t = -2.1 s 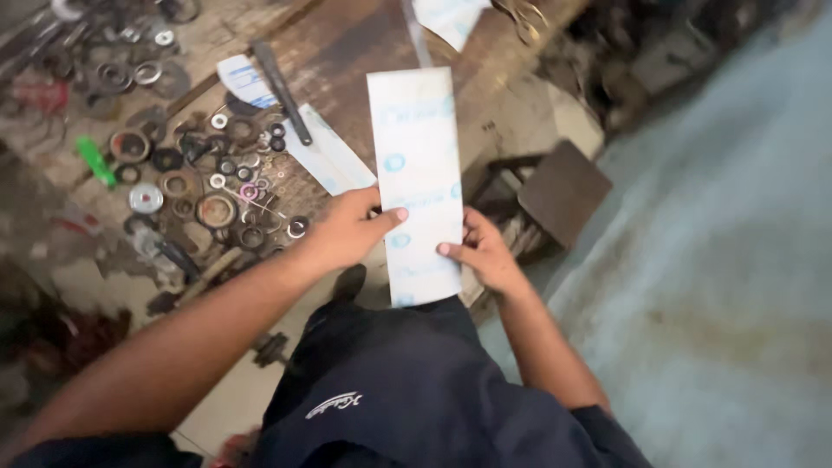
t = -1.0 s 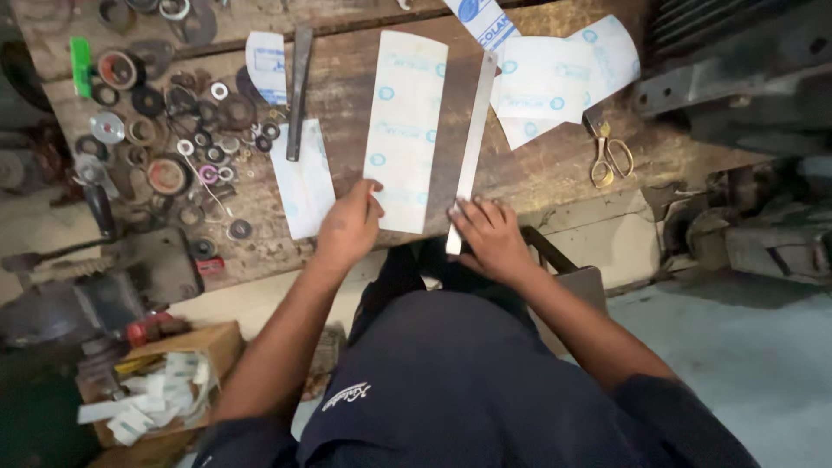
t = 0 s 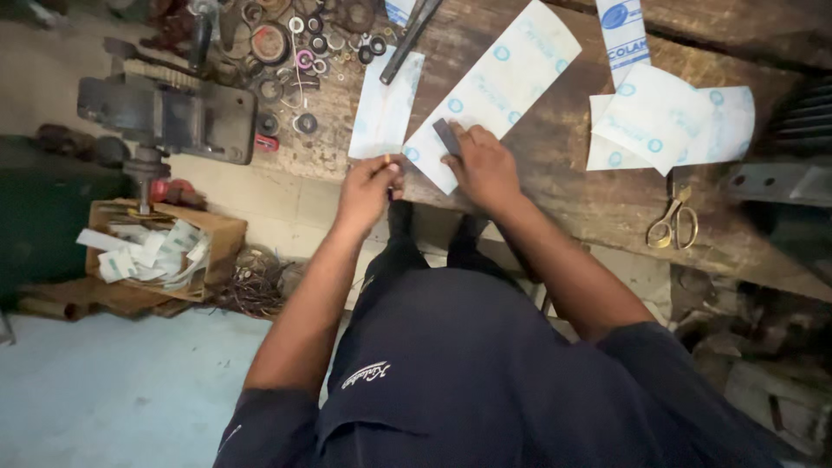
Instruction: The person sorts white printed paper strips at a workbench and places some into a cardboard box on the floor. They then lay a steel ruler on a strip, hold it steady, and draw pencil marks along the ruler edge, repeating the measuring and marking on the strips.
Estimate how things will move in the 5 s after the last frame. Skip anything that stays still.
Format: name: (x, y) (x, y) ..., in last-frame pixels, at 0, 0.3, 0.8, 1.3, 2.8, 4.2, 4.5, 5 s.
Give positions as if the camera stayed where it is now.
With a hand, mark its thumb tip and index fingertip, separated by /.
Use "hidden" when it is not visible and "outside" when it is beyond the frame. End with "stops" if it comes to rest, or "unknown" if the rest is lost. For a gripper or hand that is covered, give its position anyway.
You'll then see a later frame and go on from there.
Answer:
long white printed paper strip: (491, 96) (491, 96) (491, 96) (486, 113) (464, 108) stops
steel ruler: (450, 138) (460, 151) (495, 189) (502, 192) (529, 192) stops
red pencil: (390, 175) (405, 168) (440, 208) (486, 181) (524, 186) (509, 219) stops
left hand: (398, 164)/(407, 160) (410, 175)/(409, 158) (443, 212)/(450, 212) (439, 227)/(450, 179) (458, 228)/(466, 186) (447, 224)/(466, 183) stops
right hand: (446, 160)/(453, 124) (441, 166)/(438, 133) (431, 231)/(435, 205) (477, 208)/(477, 185) (506, 198)/(505, 187) (499, 215)/(505, 209) (495, 208)/(502, 205) (497, 208)/(503, 205)

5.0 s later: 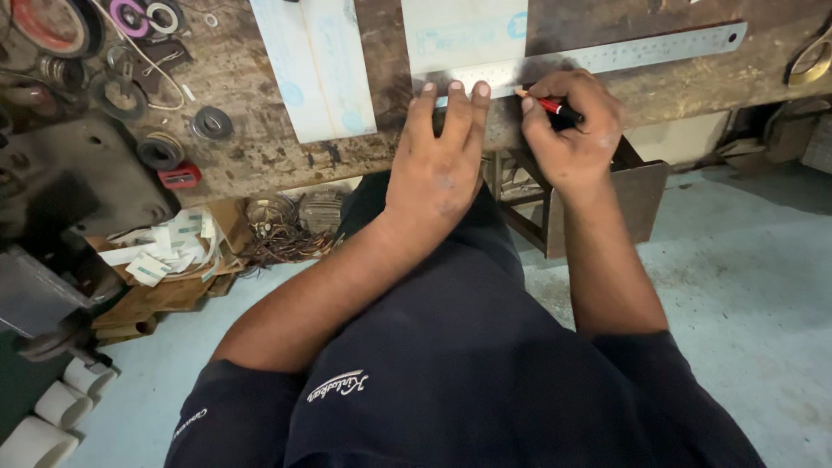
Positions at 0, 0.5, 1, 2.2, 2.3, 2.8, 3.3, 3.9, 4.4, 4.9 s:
steel ruler: (580, 60) (583, 57) (576, 46) outside outside outside outside stops
red pencil: (551, 105) (551, 105) (573, 18) outside outside outside outside outside (603, 6) (564, 16)
left hand: (467, 149)/(480, 86) (468, 148)/(480, 83) (485, 118)/(478, 49) (407, 9)/outside (424, 20)/outside (438, 103)/(436, 37) (449, 97)/(443, 41) (445, 89)/outside (457, 83)/outside (454, 85)/outside
right hand: (533, 99)/(542, 94) (534, 99)/(543, 95) (545, 64)/(549, 31) outside outside outside outside outside (574, 9)/outside (542, 8)/(555, 1)

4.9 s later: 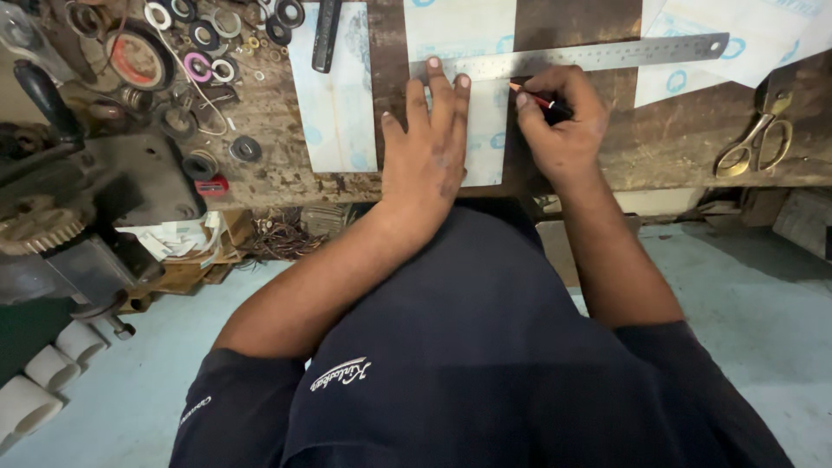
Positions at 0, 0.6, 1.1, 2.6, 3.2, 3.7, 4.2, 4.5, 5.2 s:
steel ruler: (569, 58) (571, 58) (571, 58) outside outside outside outside stops
red pencil: (541, 101) (537, 102) (585, 77) outside outside outside outside outside outside
left hand: (448, 140)/(459, 72) (449, 134)/(460, 75) (452, 138)/(461, 71) (489, 110)/outside (493, 115)/outside (506, 107)/outside (499, 103)/outside stops
right hand: (524, 92)/(534, 89) (518, 92)/(528, 90) (553, 77)/(564, 62) outside outside outside outside outside outside

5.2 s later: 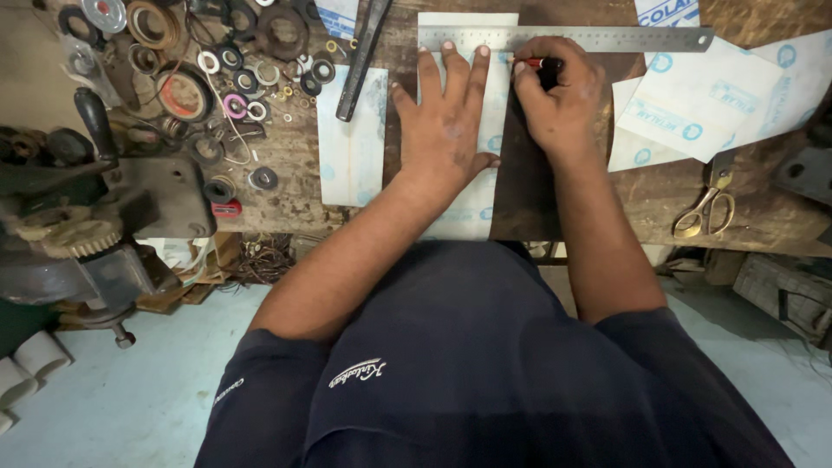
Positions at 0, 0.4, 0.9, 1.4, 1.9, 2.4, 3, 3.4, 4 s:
long white printed paper strip: (489, 124) (489, 124) (468, 131) (482, 88) (479, 104) stops
steel ruler: (566, 38) (567, 35) (548, 24) (653, 75) (486, 110) (490, 94) (491, 101) stops
red pencil: (537, 62) (567, 59) outside (563, 30) (565, 105) (589, 113) (576, 84) stops
left hand: (491, 161)/(481, 47) (491, 159)/(479, 46) (466, 192)/(458, 126) (460, 165)/(465, 92) (476, 193)/(496, 106) (476, 188)/(495, 90) (475, 191)/(494, 94) stops
right hand: (524, 62)/(529, 52) (546, 54)/(548, 39) (558, 34)/outside (642, 65)/(678, 39) (526, 132)/(539, 120) (577, 106)/(582, 76) (560, 77)/(567, 47) stops

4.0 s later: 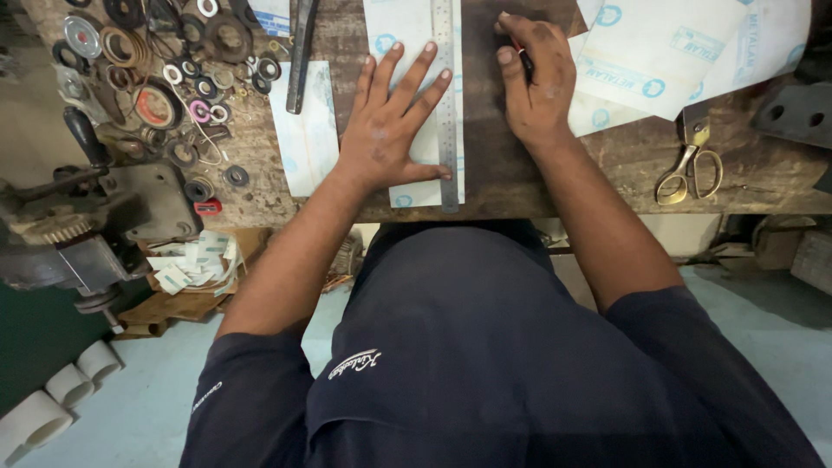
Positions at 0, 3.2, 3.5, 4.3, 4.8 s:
steel ruler: (446, 85) (455, 93) (458, 90) (459, 71) (458, 82)
red pencil: (523, 55) hidden (481, 206) hidden hidden
left hand: (447, 179)/(448, 73) (452, 175)/(451, 69) (455, 168)/(453, 64) (457, 163)/(455, 54) (458, 163)/(458, 56)
right hand: (501, 49)/(506, 18) (481, 112)/(473, 93) (481, 210)/(472, 198) unknown

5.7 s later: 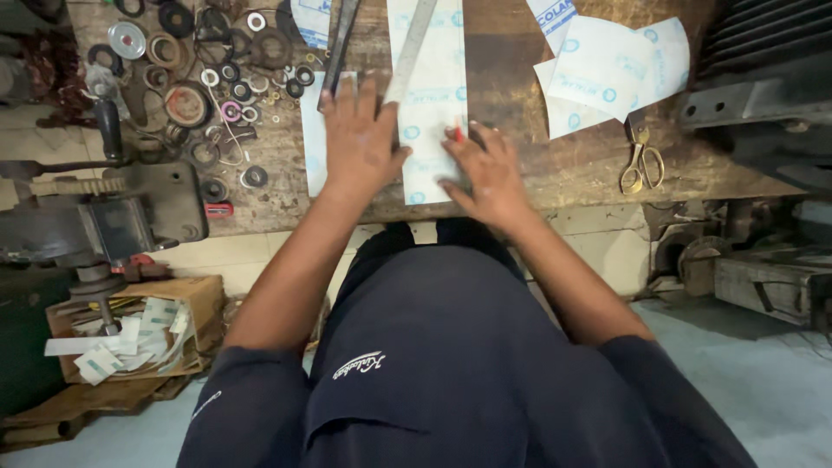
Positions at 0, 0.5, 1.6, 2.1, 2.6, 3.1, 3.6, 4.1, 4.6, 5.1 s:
long white printed paper strip: (430, 94) (445, 118) (443, 123) (453, 113) (471, 128) (459, 131) stops
steel ruler: (411, 52) (395, 53) (294, 126) (399, 157) (527, 114) (468, 126) (471, 156) (466, 167) (473, 150) (472, 143)
red pencil: (458, 135) (455, 138) (414, 162) (445, 129) (555, 95) (456, 129) (460, 158) (455, 159) (455, 141) (452, 135)
left hand: (405, 155)/(391, 108) (365, 150)/(354, 116) (360, 88)/(340, 70) (425, 175)/(408, 148) (466, 182)/(444, 126) (409, 169)/(405, 138) (387, 191)/(394, 163) (374, 178)/(386, 156) (367, 174)/(386, 138) (373, 169)/(381, 122)
right hand: (443, 181)/(447, 141) (443, 205)/(445, 147) (428, 182)/(423, 172) (450, 171)/(432, 131) (547, 143)/(541, 112) (459, 162)/(450, 134) (435, 185)/(444, 163) (452, 184)/(442, 163) (447, 166)/(440, 146) (446, 160)/(440, 144)

